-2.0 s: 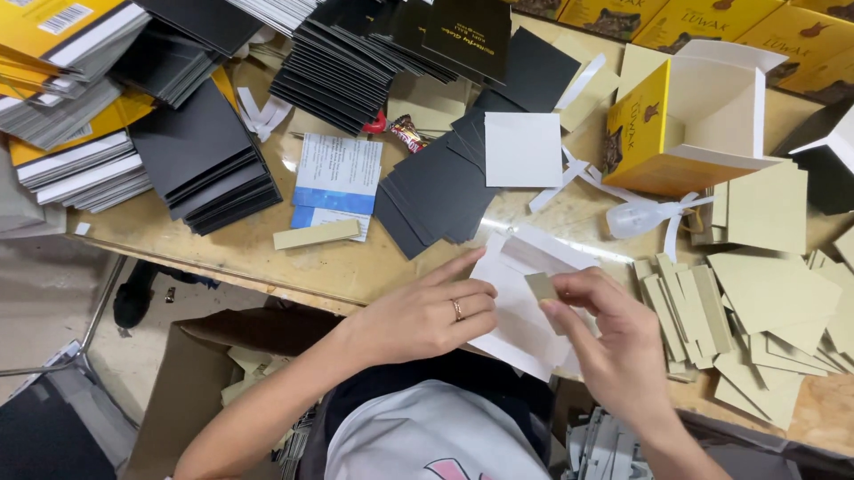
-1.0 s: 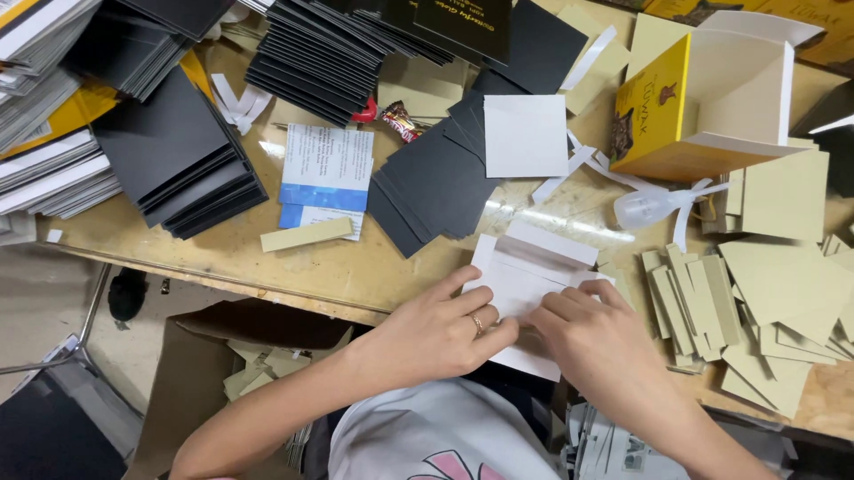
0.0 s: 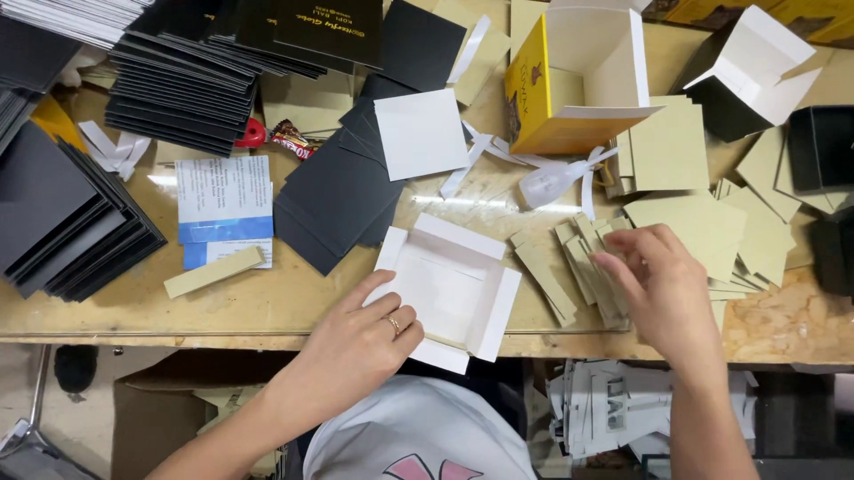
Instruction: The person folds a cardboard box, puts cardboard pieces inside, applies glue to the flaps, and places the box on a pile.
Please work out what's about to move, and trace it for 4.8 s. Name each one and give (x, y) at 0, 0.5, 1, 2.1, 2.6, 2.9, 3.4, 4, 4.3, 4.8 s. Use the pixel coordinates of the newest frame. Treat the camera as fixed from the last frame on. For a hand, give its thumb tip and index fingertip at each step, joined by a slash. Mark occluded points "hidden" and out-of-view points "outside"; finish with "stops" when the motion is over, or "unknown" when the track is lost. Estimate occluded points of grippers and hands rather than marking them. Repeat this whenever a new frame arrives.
shallow folding box, white inside and black outside: (444, 293) (445, 293) (443, 291) (446, 295) (451, 289) (452, 290) (453, 291) (423, 318) stops
tan cardboard strip: (611, 256) (598, 252) (623, 248) (444, 244) (445, 241) (453, 251) (444, 249) (431, 268) stops
tan cardboard strip: (213, 272) (213, 272) (213, 272) (213, 272) (213, 272) (213, 272) (213, 272) (213, 272) (220, 268) (292, 314)
left hand: (393, 318)/(401, 333) (391, 317)/(395, 338) (390, 319)/(390, 343) (396, 328)/(395, 346) (400, 326)/(402, 340) (404, 323)/(404, 337) (402, 326)/(404, 339) (296, 320)/(298, 313) (225, 287)/(218, 269) (266, 346)/(290, 316)
right hand: (598, 259)/(608, 241) (610, 252)/(611, 249) (628, 244)/(640, 227) (458, 254)/(459, 203) (476, 254)/(454, 202) (478, 266)/(485, 193) (481, 254)/(458, 204) (414, 277)/(393, 202) (397, 288)/(375, 233) (378, 308)/(337, 265)

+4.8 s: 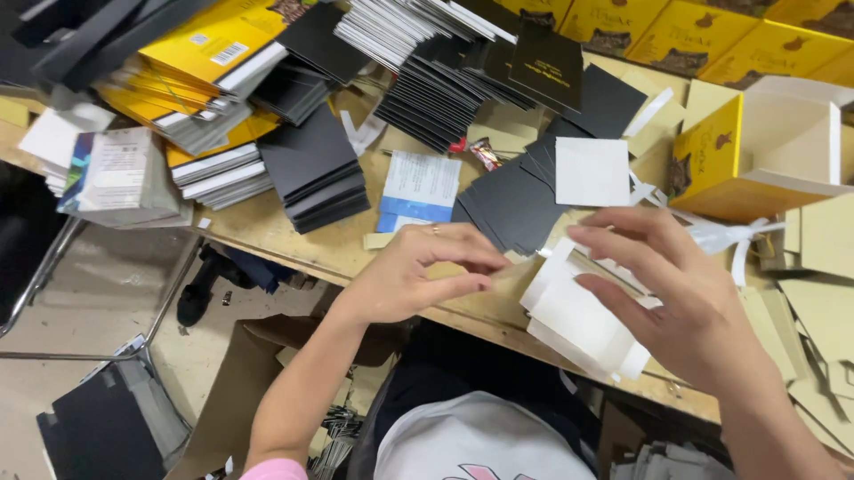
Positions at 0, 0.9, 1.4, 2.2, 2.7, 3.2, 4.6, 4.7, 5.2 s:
shallow folding box, white inside and black outside: (587, 313) (604, 301) (582, 313) (581, 317) (585, 321) (590, 317) (588, 314) stops
tan cardboard strip: (607, 273) (610, 265) (612, 293) (610, 298) (615, 307) (620, 300) (617, 292) stops
tan cardboard strip: (504, 269) (742, 254) (586, 327) hidden hidden hidden (576, 358) stops
left hand: (491, 283)/(509, 268) (560, 327)/(558, 340) (527, 299)/(517, 320) (540, 310)/(526, 327) (540, 312)/(524, 330) (545, 307)/(528, 327) (538, 300)/(525, 316) (537, 300)/(527, 315) (539, 333)/(531, 345)
right hand: (587, 278)/(574, 233) (727, 306)/(736, 267) (601, 337)/(595, 320) (578, 349)/(567, 342) (595, 369)/(566, 350) (545, 412)/(561, 347) (623, 411)/(606, 339) (646, 355)/(623, 352) (614, 345)/(619, 350)

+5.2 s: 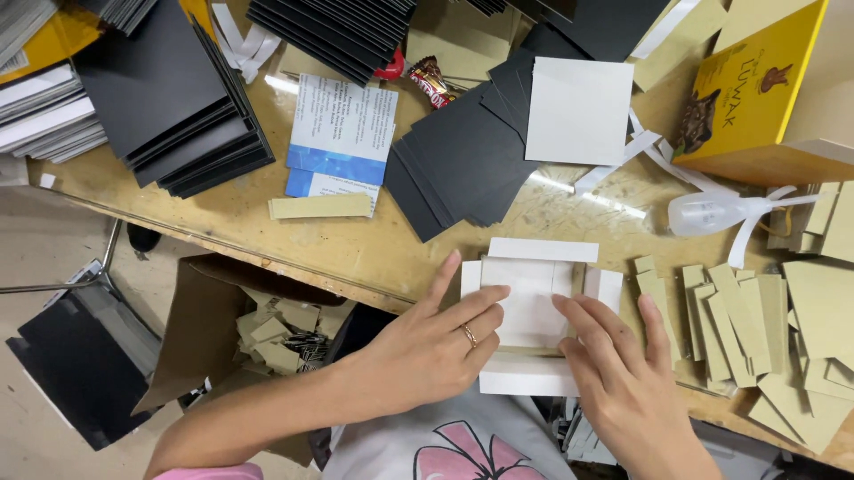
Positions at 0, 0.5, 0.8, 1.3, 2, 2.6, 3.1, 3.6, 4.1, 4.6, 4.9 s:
shallow folding box, white inside and black outside: (536, 315) (538, 310) (542, 311) (554, 285) (576, 266) (576, 266) (568, 291) (551, 278) (546, 267) (536, 262) (540, 259)
tan cardboard strip: hidden hidden hidden hidden hidden hidden (535, 342) (560, 299) (586, 253) (588, 258) (589, 260)
tan cardboard strip: (578, 283) (577, 279) (585, 283) (589, 281) hidden hidden (585, 240) (510, 238) hidden hidden hidden
tan cardboard strip: (530, 353) (527, 350) (530, 349) (538, 327) (587, 318) hidden hidden (580, 232) (551, 224) (562, 230) (563, 227)
tan cardboard strip: (320, 205) (320, 205) (320, 205) (320, 205) (347, 234) (662, 355) (812, 372) (618, 285) (522, 304) (540, 303) (545, 291)
left hand: (481, 331)/(473, 341) (483, 339)/(479, 342) (483, 338)/(477, 343) (487, 293)/(476, 325) (359, 253)/(373, 219) (676, 444)/(640, 296) (478, 305)/(483, 308) (549, 337)/(547, 336) (491, 302)/(480, 305) (498, 275)/(518, 273) (504, 274)/(533, 263)
right hand: (570, 347)/(575, 354) (573, 346)/(569, 354) (599, 351)/(559, 346) (587, 336)/(548, 326) (568, 376)/(583, 331) (654, 367)/(638, 359) (816, 376)/outside (619, 303)/(631, 279) (532, 311)/(531, 302) (555, 302)/(551, 286) (553, 310)/(554, 293)

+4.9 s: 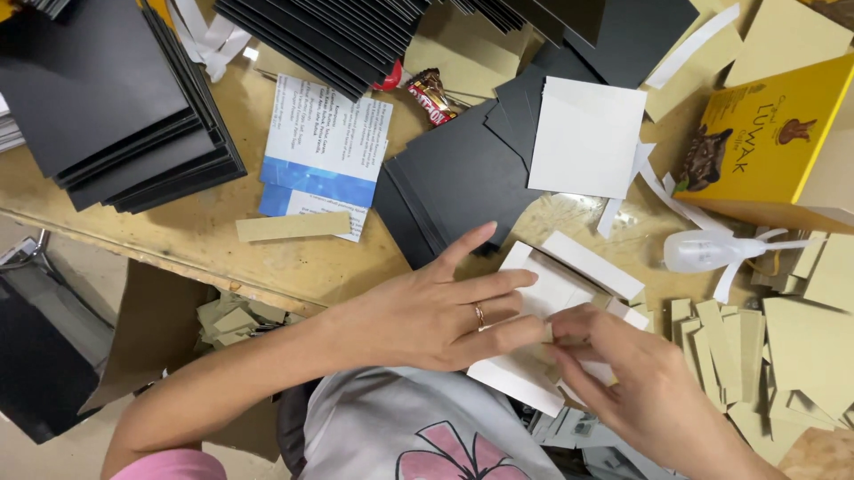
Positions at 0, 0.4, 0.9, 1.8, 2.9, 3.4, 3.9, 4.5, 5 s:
shallow folding box, white inside and black outside: (554, 320) (554, 319) (562, 319) (566, 328) (561, 315) (555, 302) (544, 368) stops
tan cardboard strip: (598, 314) (597, 313) (604, 315) (599, 315) (591, 308) (595, 292) (566, 382) stops
tan cardboard strip: (571, 273) (570, 274) (577, 275) (565, 275) (555, 261) (562, 245) hidden hidden hidden
tan cardboard strip: (547, 336) hidden hidden (543, 363) hidden hidden hidden hidden hidden
tan cardboard strip: (294, 227) (294, 227) (294, 227) (294, 227) (294, 227) (294, 227) (264, 218) hidden hidden
bunch of white cards with blue printed backs: (324, 155) (324, 155) (324, 155) (324, 155) (324, 155) (324, 155) (308, 138) (280, 163) (454, 235)
single white square card: hidden hidden hidden hidden hidden hidden hidden (263, 41) (219, 102)
left hand: (508, 321)/(544, 321) (484, 303)/(554, 307) (493, 295)/(563, 305) (513, 357)/(501, 357) (512, 363)/(502, 365) (400, 255)/(377, 201) (330, 192)/(337, 183) (184, 137)/(169, 151) (256, 197)/(193, 108)
right hand: (555, 358)/(557, 340) (536, 347)/(538, 317) (511, 361)/(505, 334) (584, 392)/(565, 364) (554, 371)/(537, 361) (509, 372)/(543, 316) (405, 275)/(422, 237) (301, 166)/(395, 65) (502, 256)/(503, 210)

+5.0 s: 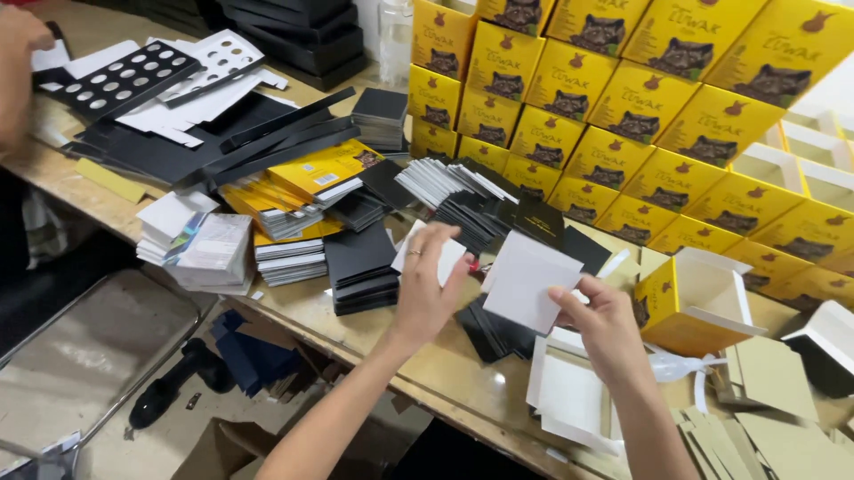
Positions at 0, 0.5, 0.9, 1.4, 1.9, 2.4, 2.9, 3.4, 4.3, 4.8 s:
bunch of white cards with blue printed backs: (531, 281) (605, 377) (578, 403) (443, 347) (454, 357) (442, 353) (463, 343) (451, 350) (578, 347) (596, 367)
left hand: (468, 259)/(458, 233) (587, 343)/(585, 347) (552, 357)/(545, 366) (418, 345)/(418, 346) (427, 362)/(436, 339) (418, 350)/(411, 338) (419, 350)/(420, 329) (425, 349)/(428, 322) (542, 363)/(509, 330) (534, 401)/(577, 361)
right hand: (550, 292)/(547, 281) (638, 361)/(623, 350) (562, 386)/(565, 366) (468, 360)/(462, 333) (468, 369)/(473, 339) (476, 361)/(477, 355) (495, 359)/(512, 356) (478, 361)/(478, 336) (599, 351)/(559, 325) (614, 374)/(606, 348)

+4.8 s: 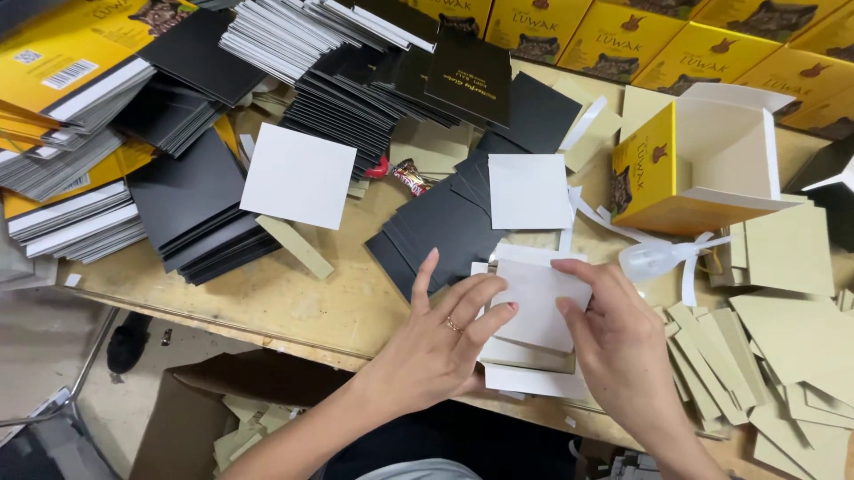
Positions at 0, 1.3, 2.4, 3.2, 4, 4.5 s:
shallow folding box, white inside and black outside: (534, 327) (529, 323) (536, 323) (541, 311) stops
bunch of white cards with blue printed backs: (540, 303) (519, 319) (529, 321) (532, 309) (527, 296) (510, 298)
left hand: (467, 346)/(510, 309) (478, 376)/(499, 293) (474, 338)/(488, 317) (486, 318)/(479, 326) (488, 340)/(483, 322) (492, 358)/(500, 333)
right hand: (566, 304)/(556, 269) (551, 316)/(542, 272) (557, 411)/(551, 337) (544, 367)/(533, 360) (514, 356)/(533, 362) (515, 346)/(523, 340)

